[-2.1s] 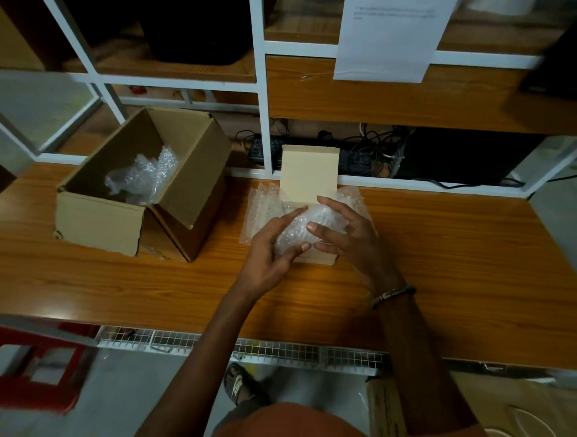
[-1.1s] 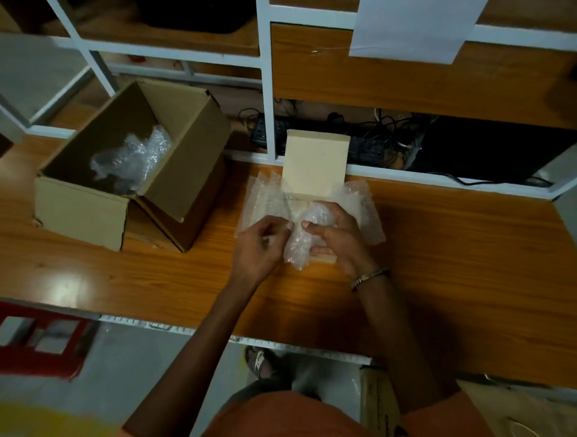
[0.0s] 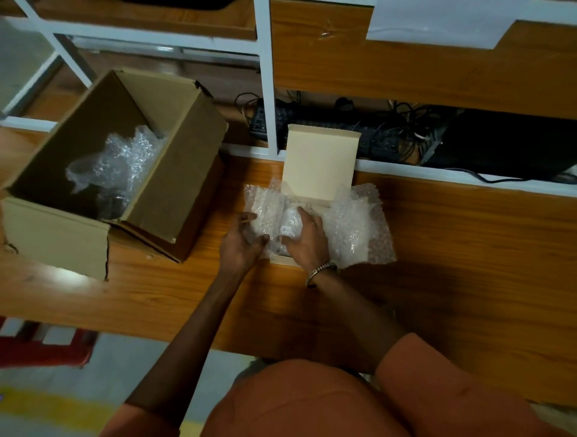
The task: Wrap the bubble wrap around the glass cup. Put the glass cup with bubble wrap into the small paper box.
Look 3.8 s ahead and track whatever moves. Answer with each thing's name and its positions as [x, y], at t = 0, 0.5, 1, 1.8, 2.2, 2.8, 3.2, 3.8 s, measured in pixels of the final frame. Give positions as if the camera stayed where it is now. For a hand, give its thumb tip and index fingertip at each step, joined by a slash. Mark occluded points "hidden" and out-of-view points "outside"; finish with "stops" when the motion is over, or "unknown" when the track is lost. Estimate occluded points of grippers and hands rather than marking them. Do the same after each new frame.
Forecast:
long bubble wrap sheet: [122, 167] [122, 167] [122, 167] [124, 171] [179, 137] [301, 213] [316, 290] [337, 335]
left hand: [270, 235]/[253, 218] [270, 236]/[254, 219] [221, 214]/[201, 186] [75, 156]/[61, 140] [118, 72]/[146, 62] [248, 144]/[246, 159] [311, 258]/[304, 230] [326, 288]/[325, 286]
right hand: [278, 238]/[298, 209] [280, 239]/[305, 204] [258, 199]/[266, 171] [98, 128]/[109, 134] [157, 42]/[171, 60] [364, 192]/[364, 198] [383, 226]/[378, 216] [389, 276]/[403, 273]

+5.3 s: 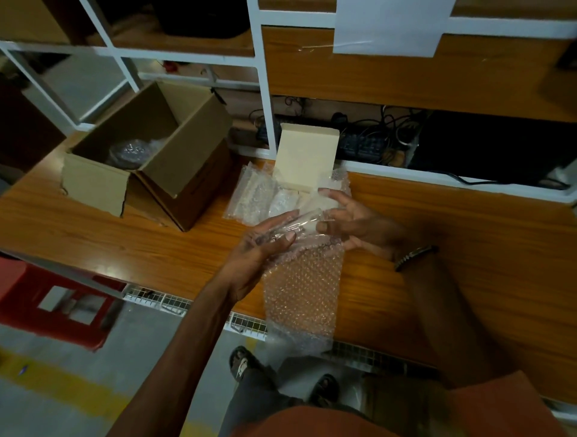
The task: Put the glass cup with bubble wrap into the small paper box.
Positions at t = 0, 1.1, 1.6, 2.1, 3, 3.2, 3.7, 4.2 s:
clear glass cup: [293, 231] [310, 226] [307, 222] [305, 212] [309, 207] [304, 207] [303, 214] [308, 215]
long bubble wrap sheet: [302, 279] [317, 278] [331, 276] [324, 266] [317, 256] [321, 255] [307, 239] [323, 251]
left hand: [292, 237]/[298, 217] [311, 227]/[312, 217] [304, 229]/[304, 211] [303, 216]/[302, 196] [303, 201]/[307, 201] [306, 211]/[302, 195] [277, 185]/[300, 198] [307, 227]/[304, 203]
right hand: [316, 230]/[314, 194] [343, 205]/[329, 204] [314, 218]/[314, 203] [315, 204]/[315, 195] [316, 209]/[318, 192] [315, 196]/[311, 186] [319, 226]/[315, 197] [323, 217]/[317, 195]

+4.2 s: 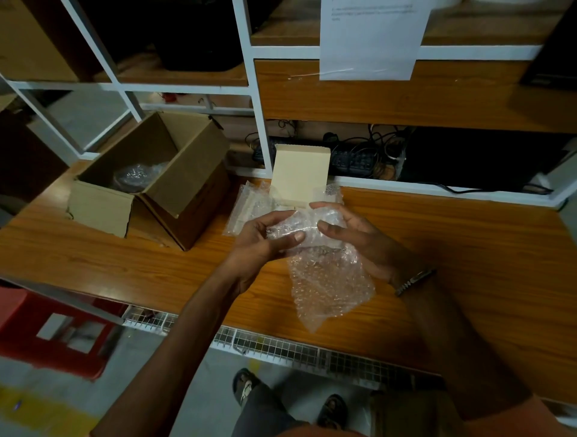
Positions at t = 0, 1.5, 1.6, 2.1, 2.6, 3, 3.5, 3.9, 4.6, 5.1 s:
clear glass cup: [305, 228] [322, 227] [322, 228] [321, 221] [321, 220] [313, 230] [287, 263] [297, 212] [292, 221] [295, 222]
long bubble wrap sheet: [320, 259] [331, 250] [333, 248] [323, 224] [321, 221] [313, 230] [287, 264] [297, 212] [292, 221] [295, 222]
left hand: [303, 237]/[300, 215] [315, 217]/[312, 225] [321, 224]/[310, 219] [313, 218]/[310, 198] [318, 233]/[316, 201] [302, 227]/[288, 207] [290, 246]/[282, 238] [269, 203]/[270, 203] [273, 237]/[275, 218] [274, 237]/[276, 216]
right hand: [318, 227]/[311, 207] [327, 222]/[323, 208] [330, 218]/[324, 208] [326, 229]/[330, 195] [326, 227]/[326, 196] [316, 245]/[325, 216] [279, 281]/[295, 250] [288, 201]/[308, 198] [284, 220]/[299, 211] [288, 230]/[292, 225]

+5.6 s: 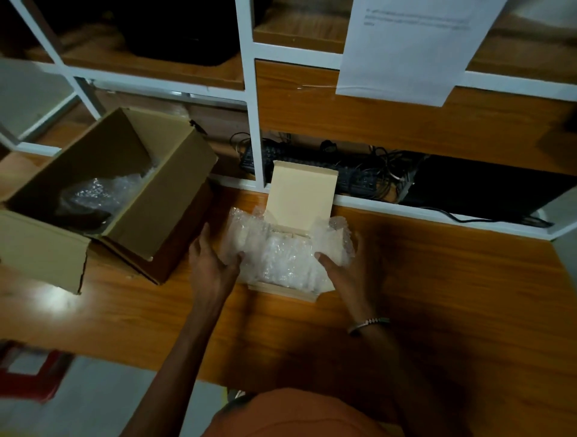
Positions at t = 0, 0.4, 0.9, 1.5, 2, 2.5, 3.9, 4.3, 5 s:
wide bubble wrap sheet: [288, 250] [283, 249] [276, 250] [284, 255] [288, 258] [281, 257] [291, 257] stops
left hand: [244, 251]/[207, 226] [258, 248]/[230, 220] [258, 246]/[227, 217] [271, 265]/[277, 247] [273, 275]/[275, 266] [270, 258]/[272, 237] [285, 267]/[293, 231] [277, 273]/[290, 243] [273, 278]/[284, 229]
right hand: [318, 252]/[355, 232] [313, 255]/[332, 229] [266, 256]/[300, 230] [289, 273]/[290, 254] [291, 250]/[293, 225] [274, 277]/[290, 243] [292, 273]/[303, 237] [285, 276]/[290, 248] [298, 281]/[304, 245]

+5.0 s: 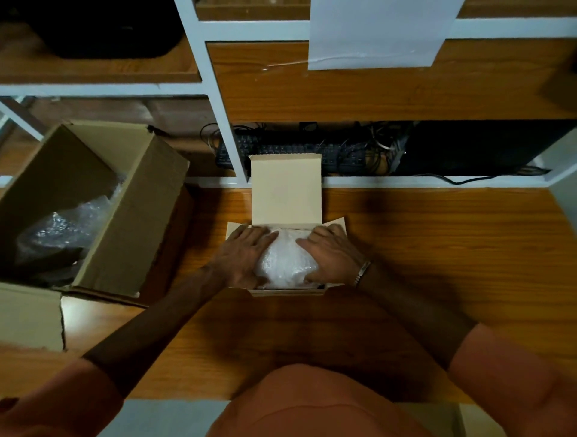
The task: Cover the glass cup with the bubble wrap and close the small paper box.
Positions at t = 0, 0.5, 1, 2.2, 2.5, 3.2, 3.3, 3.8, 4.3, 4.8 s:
crumpled bubble wrap sheet: [61, 229] [61, 229] [61, 229] [155, 193] [204, 215] [287, 259] [286, 265] [288, 265] [284, 259] [284, 258]
left hand: [273, 282]/[276, 228] [256, 249]/[255, 210] [40, 236]/[21, 213] [103, 155]/[100, 150] [179, 174]/[179, 171] [252, 235]/[223, 209] [255, 239]/[233, 203] [265, 280]/[264, 236] [276, 282]/[262, 236] [269, 292]/[266, 228]
right hand: [300, 282]/[300, 242] [293, 241]/[291, 216] [91, 204]/[89, 186] [155, 150]/[149, 159] [240, 230]/[242, 230] [312, 223]/[318, 201] [293, 241]/[302, 221] [308, 283]/[306, 242] [317, 276]/[306, 244] [306, 266]/[314, 204]

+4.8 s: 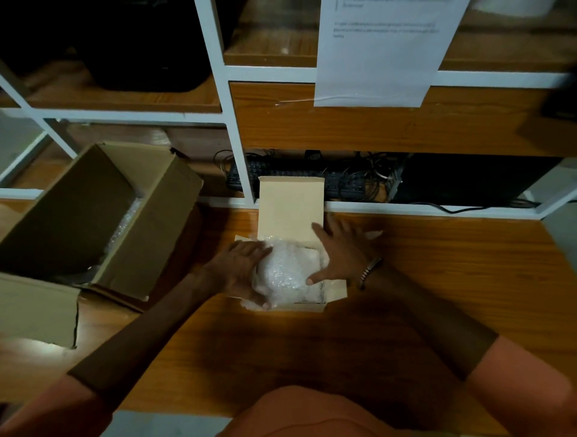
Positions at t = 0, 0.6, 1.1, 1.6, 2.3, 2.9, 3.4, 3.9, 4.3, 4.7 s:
left hand: [271, 305]/[271, 244] [266, 297]/[271, 248] [256, 303]/[270, 252] [265, 294]/[270, 250] [271, 295]/[265, 243] [273, 286]/[260, 249] [261, 302]/[263, 251] [268, 293]/[270, 242] [286, 296]/[269, 246] [279, 281]/[259, 237]
right hand: [307, 281]/[316, 223] [295, 277]/[304, 258] [293, 292]/[306, 274] [296, 295]/[302, 279] [303, 291]/[297, 255] [308, 280]/[299, 254] [300, 294]/[295, 261] [304, 293]/[296, 249] [281, 298]/[292, 256] [289, 293]/[294, 249]

